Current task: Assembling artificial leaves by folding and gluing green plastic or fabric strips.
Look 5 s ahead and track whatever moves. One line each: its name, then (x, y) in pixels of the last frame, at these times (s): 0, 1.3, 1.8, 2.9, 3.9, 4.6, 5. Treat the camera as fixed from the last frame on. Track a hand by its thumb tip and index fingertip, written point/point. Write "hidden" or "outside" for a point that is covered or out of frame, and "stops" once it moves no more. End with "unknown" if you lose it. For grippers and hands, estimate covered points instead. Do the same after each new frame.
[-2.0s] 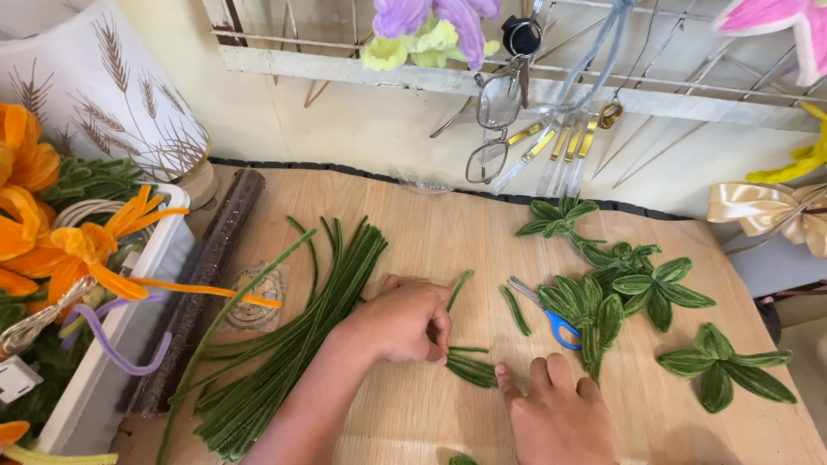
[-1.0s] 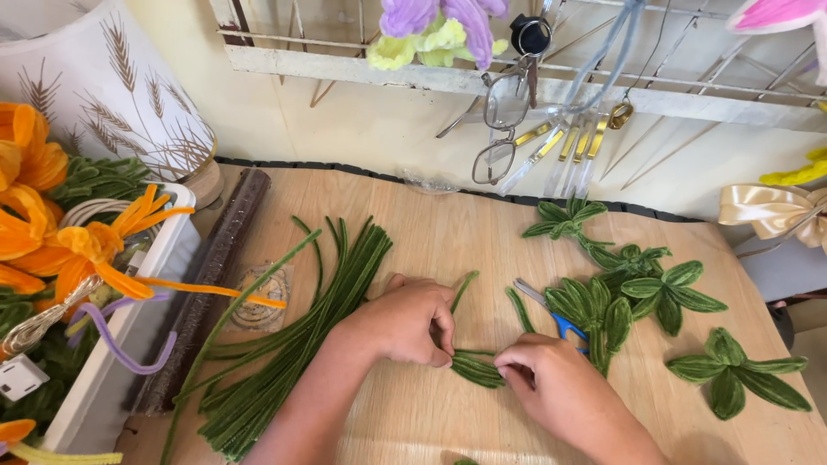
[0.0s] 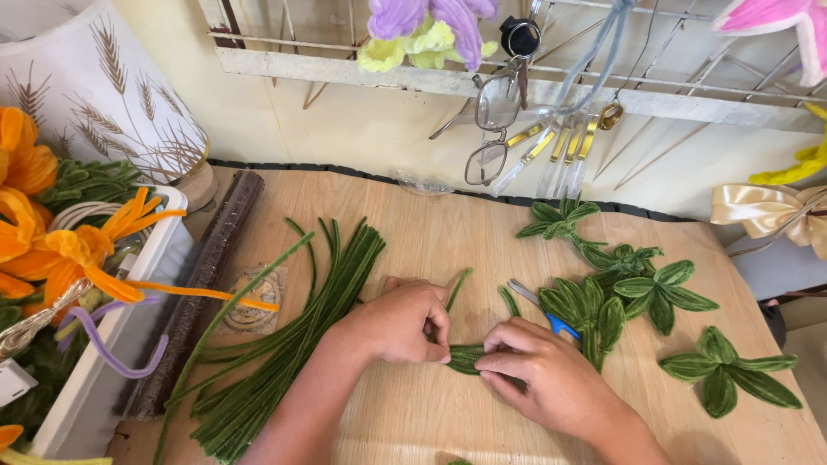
green pipe-cleaner leaf: (469, 359) (466, 360) (471, 360) (441, 364) (441, 366) (447, 355) (442, 343)
left hand: (450, 364)/(439, 360) (445, 360)/(438, 360) (449, 364)/(441, 363) (407, 363)/(407, 350) (412, 372)/(417, 371) (421, 365)/(427, 362) (418, 363)/(420, 362)
right hand: (480, 372)/(482, 375) (478, 367)/(477, 359) (476, 370)/(469, 341) (461, 370)/(436, 351) (462, 369)/(438, 351) (451, 374)/(441, 327) (456, 369)/(443, 332)

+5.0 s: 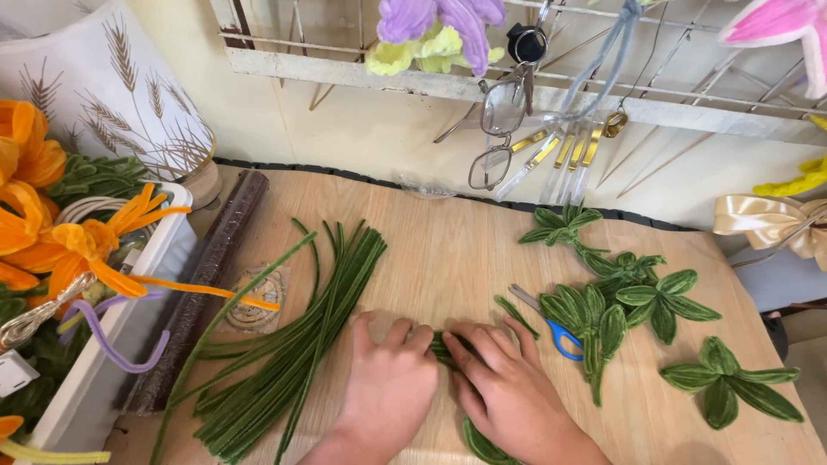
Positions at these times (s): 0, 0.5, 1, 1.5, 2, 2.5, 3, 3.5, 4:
green pipe-cleaner leaf: (443, 349) (459, 332) (460, 337) (459, 338) (468, 345) (472, 353) (469, 353) (466, 348) (449, 345)
left hand: (418, 369)/(420, 367) (461, 387)/(449, 319) (449, 387)/(450, 324) (456, 383)/(444, 319) (469, 397)/(456, 322) (471, 408)/(467, 330) (472, 408)/(466, 329) (471, 414)/(464, 332) (426, 352)/(434, 333)
right hand: (456, 376)/(444, 338) (459, 408)/(468, 305) (446, 398)/(457, 378) (475, 357)/(474, 358) (481, 346)/(479, 333) (490, 347)/(470, 337) (477, 351)/(474, 348) stops

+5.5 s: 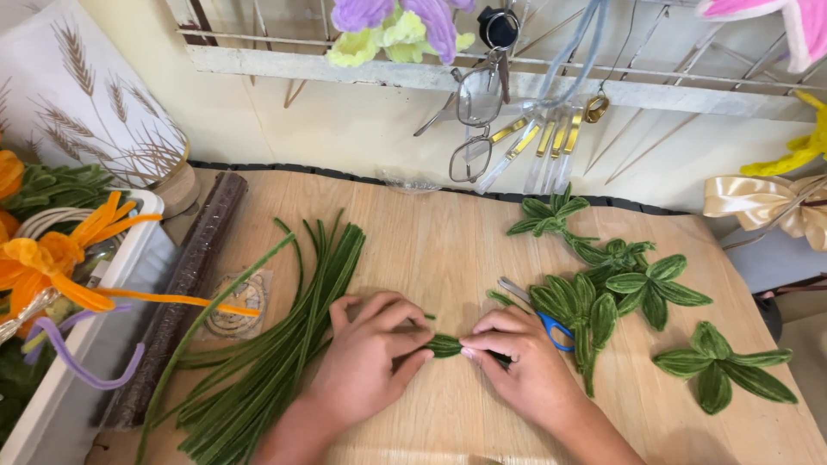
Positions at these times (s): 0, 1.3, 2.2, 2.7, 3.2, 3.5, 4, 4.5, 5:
left hand: (430, 355)/(431, 344) (421, 351)/(413, 358) (432, 376)/(426, 358) (423, 348)/(429, 346) (433, 369)/(420, 362) (456, 389)/(452, 337) (450, 383)/(450, 339) (431, 377)/(453, 342) (427, 353)/(432, 341)
right hand: (462, 350)/(457, 346) (453, 352)/(442, 341) (456, 355)/(445, 329) (455, 359)/(437, 344) (454, 360)/(448, 344) (460, 359)/(463, 340) (464, 363)/(467, 341) (465, 355)/(463, 354) (464, 356)/(461, 353)

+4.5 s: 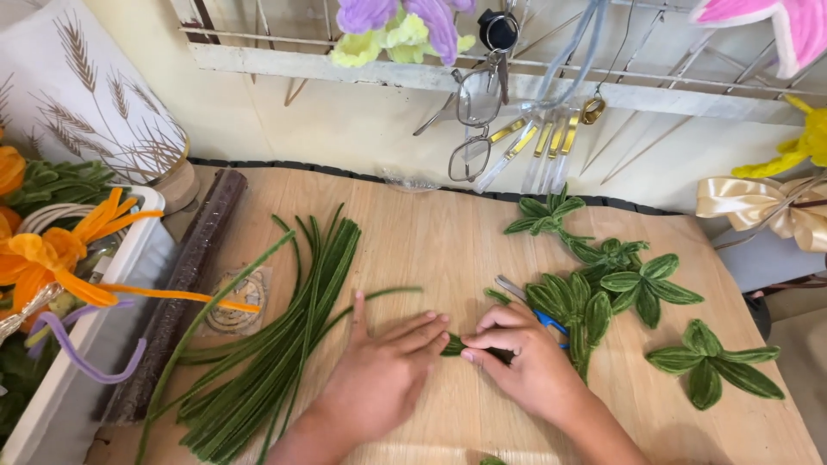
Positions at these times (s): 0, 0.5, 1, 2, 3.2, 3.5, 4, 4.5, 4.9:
green pipe-cleaner leaf: (452, 345) (444, 343) (441, 346) (432, 371) (443, 364) (439, 359) (434, 355) (446, 352) (435, 345)
left hand: (430, 373)/(451, 339) (426, 349)/(431, 338) (407, 361)/(405, 359) (436, 371)/(417, 402) (443, 359)/(415, 383) (446, 357)/(436, 383) (443, 354)/(424, 375) (442, 354)/(428, 386) (421, 350)/(432, 344)
right hand: (463, 352)/(461, 350) (463, 352)/(459, 349) (464, 354)/(461, 352) (440, 378)/(441, 369) (443, 371)/(439, 357) (449, 364)/(447, 365) (450, 358)/(455, 360) (451, 361)/(463, 350) (459, 357)/(456, 350)

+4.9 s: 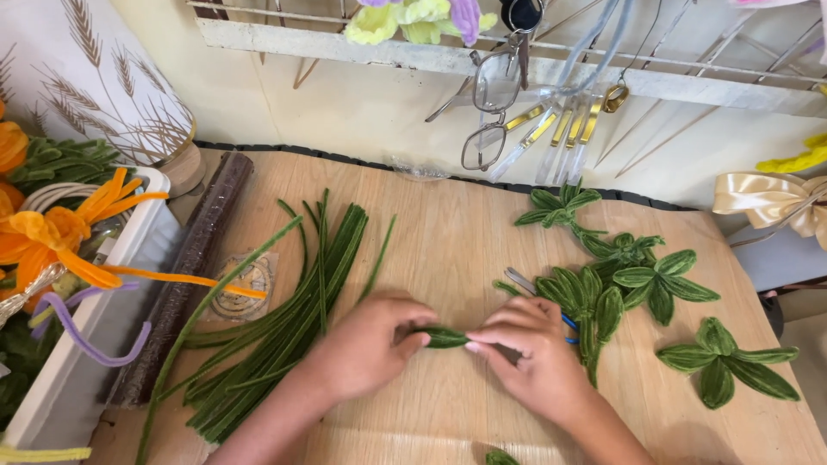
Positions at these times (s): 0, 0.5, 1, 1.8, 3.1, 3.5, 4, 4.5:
left hand: (427, 341)/(438, 336) (432, 375)/(424, 365) (431, 377)/(440, 349) (421, 334)/(428, 322) (424, 347)/(413, 356) (429, 367)/(413, 376) (426, 353)/(427, 330) (429, 351)/(428, 342)
right hand: (465, 350)/(463, 343) (474, 350)/(479, 345) (472, 351)/(477, 349) (465, 344)/(455, 331) (464, 347)/(448, 333) stops

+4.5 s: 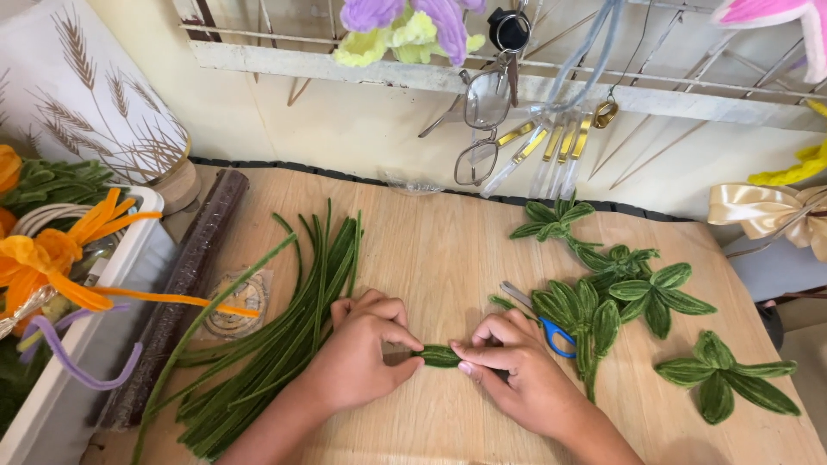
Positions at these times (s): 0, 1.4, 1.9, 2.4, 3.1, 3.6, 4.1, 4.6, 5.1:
left hand: (425, 367)/(424, 358) (451, 390)/(437, 354) (420, 353)/(418, 352) (425, 356)/(423, 355) (429, 353)/(415, 364) (438, 362)/(426, 360) (424, 360)/(420, 365) (462, 381)/(442, 338) (493, 428)/(458, 334)
right hand: (461, 363)/(444, 350) (451, 379)/(456, 353) (457, 368)/(452, 355) (457, 367)/(448, 356) (456, 363)/(448, 355) (456, 364)/(446, 353) (455, 363)/(446, 353) (455, 361)/(452, 364) (467, 386)/(467, 346)

